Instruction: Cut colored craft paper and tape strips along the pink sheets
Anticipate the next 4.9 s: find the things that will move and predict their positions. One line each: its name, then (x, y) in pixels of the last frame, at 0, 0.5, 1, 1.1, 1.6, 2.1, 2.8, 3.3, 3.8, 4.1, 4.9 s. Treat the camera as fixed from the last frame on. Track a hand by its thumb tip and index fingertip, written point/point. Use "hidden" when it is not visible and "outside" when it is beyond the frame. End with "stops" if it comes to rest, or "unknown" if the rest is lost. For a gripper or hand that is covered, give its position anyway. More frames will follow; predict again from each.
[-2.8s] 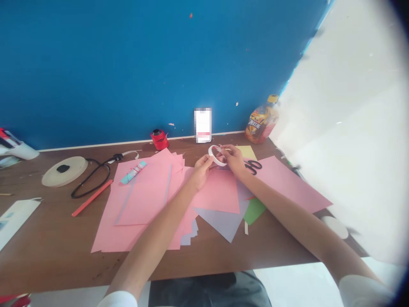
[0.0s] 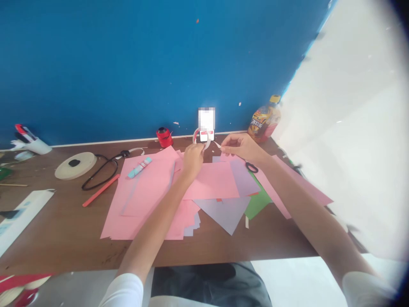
white tape roll: (202, 138) (208, 156) (196, 148) (197, 152) (185, 144) (181, 155) (169, 162) stops
left hand: (203, 151)/(209, 150) (211, 146)/(219, 146) (205, 146)/(201, 145) (205, 148)/(199, 152) (190, 149)/(188, 149) (190, 149)/(183, 152) (177, 162)/(176, 159) stops
right hand: (220, 149)/(223, 148) (216, 150)/(217, 152) (225, 153)/(224, 146) (226, 152)/(225, 145) (221, 154)/(223, 155) (227, 153)/(228, 152) (229, 161)/(227, 160) (232, 163)/(228, 162) stops

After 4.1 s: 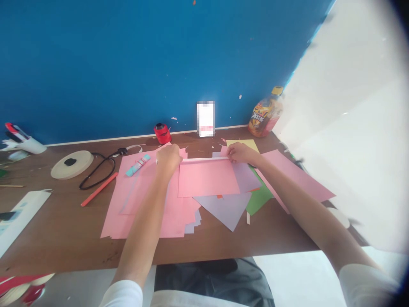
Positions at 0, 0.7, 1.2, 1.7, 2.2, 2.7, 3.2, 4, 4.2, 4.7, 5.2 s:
white tape roll: (166, 159) (166, 161) (166, 160) (167, 160) (168, 160) (165, 166) (159, 164) (154, 167) (154, 167) (154, 168) (153, 162)
right hand: (234, 159)/(228, 157) (233, 158)/(228, 157) (233, 158)/(227, 156) (232, 157)/(228, 155) (228, 162)/(221, 163) (226, 165)/(224, 165) (215, 158)/(221, 160) (214, 158)/(222, 160) (212, 159)/(222, 160) stops

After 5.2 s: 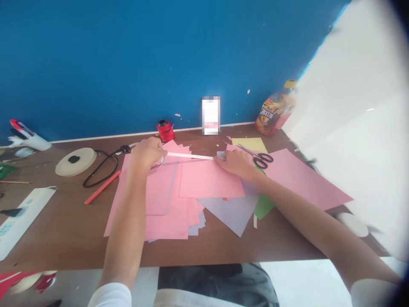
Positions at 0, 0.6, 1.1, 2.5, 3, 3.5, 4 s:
white tape roll: (155, 160) (154, 168) (154, 166) (155, 168) (154, 169) (151, 175) (150, 174)
left hand: (165, 154)/(162, 153) (164, 163)/(161, 161) (164, 163)/(162, 161) (166, 165)/(164, 162) (163, 165)/(160, 163) (163, 171)/(159, 169) (163, 171)/(159, 169)
right hand: (216, 157)/(227, 161) (215, 159)/(227, 160) (215, 158)/(227, 160) (218, 164)/(210, 164) (219, 166)/(211, 163) (220, 167)/(211, 163) (217, 168)/(204, 162)

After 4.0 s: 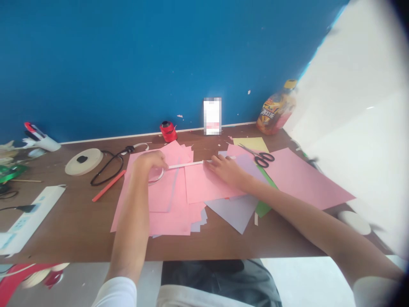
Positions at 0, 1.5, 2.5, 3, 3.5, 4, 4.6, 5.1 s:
white tape roll: (154, 173) (149, 166) (159, 167) (162, 168) (164, 168) (167, 171) (170, 167) (176, 166)
small pink paper sheet: (217, 180) (215, 180) (220, 181) (224, 179) (230, 177) (231, 175) (233, 172) (234, 171)
left hand: (166, 170)/(163, 168) (161, 164)/(161, 162) (168, 163)/(168, 162) (170, 163)/(171, 164) (173, 164)/(173, 164) (177, 166)/(177, 165) (179, 164)/(183, 155) (217, 156)/(211, 163)
right hand: (218, 167)/(206, 161) (213, 160)/(213, 160) (218, 157)/(218, 162) (221, 158)/(218, 162) (225, 158)/(226, 160) (226, 156)/(228, 158) (228, 152)/(229, 156) (224, 153)/(223, 158)

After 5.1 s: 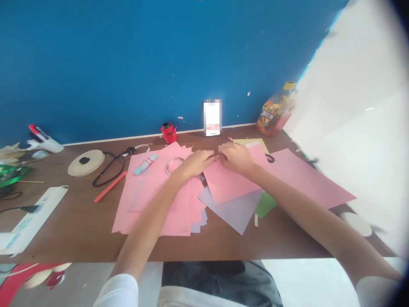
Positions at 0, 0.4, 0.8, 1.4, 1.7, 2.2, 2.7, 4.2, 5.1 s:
white tape roll: (175, 166) (175, 166) (175, 166) (175, 166) (175, 166) (175, 166) (183, 167) (183, 155) (172, 161)
small pink paper sheet: (234, 172) (234, 176) (239, 179) (240, 177) (242, 177) (244, 191) (233, 187) (223, 186) (223, 186)
left hand: (218, 157)/(211, 164) (214, 158)/(209, 166) (210, 163)/(205, 168) (208, 161)/(209, 163) (209, 163)/(207, 167) (207, 166)/(205, 170) (204, 163)/(209, 160) (177, 154)/(171, 131) (176, 148)/(176, 148)
right hand: (225, 154)/(223, 159) (225, 155)/(218, 153) (226, 157)/(221, 163) (219, 158)/(220, 163) (218, 161)/(215, 159) (216, 165)/(215, 168) (215, 161)/(208, 159) (223, 155)/(217, 141) (237, 154)/(234, 156)

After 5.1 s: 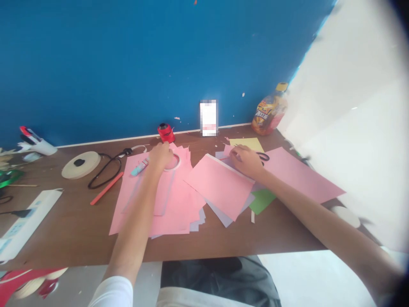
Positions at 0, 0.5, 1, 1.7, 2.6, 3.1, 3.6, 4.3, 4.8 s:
small pink paper sheet: (220, 185) (219, 190) (220, 185) (216, 174) (241, 176) (249, 186) stops
left hand: (173, 149)/(174, 148) (208, 158)/(209, 159) (208, 156)/(209, 156) (199, 148)/(201, 152) (217, 160)/(217, 158) (226, 166)/(226, 165) (225, 166)/(225, 167) (223, 165)/(222, 168) (222, 165)/(220, 168)
right hand: (233, 154)/(231, 156) (225, 169)/(222, 169) (230, 163)/(224, 164) (232, 161)/(229, 161) (230, 159)/(224, 152) (228, 163)/(223, 164) (228, 165)/(224, 167) (230, 164)/(226, 167) (232, 165)/(227, 167)

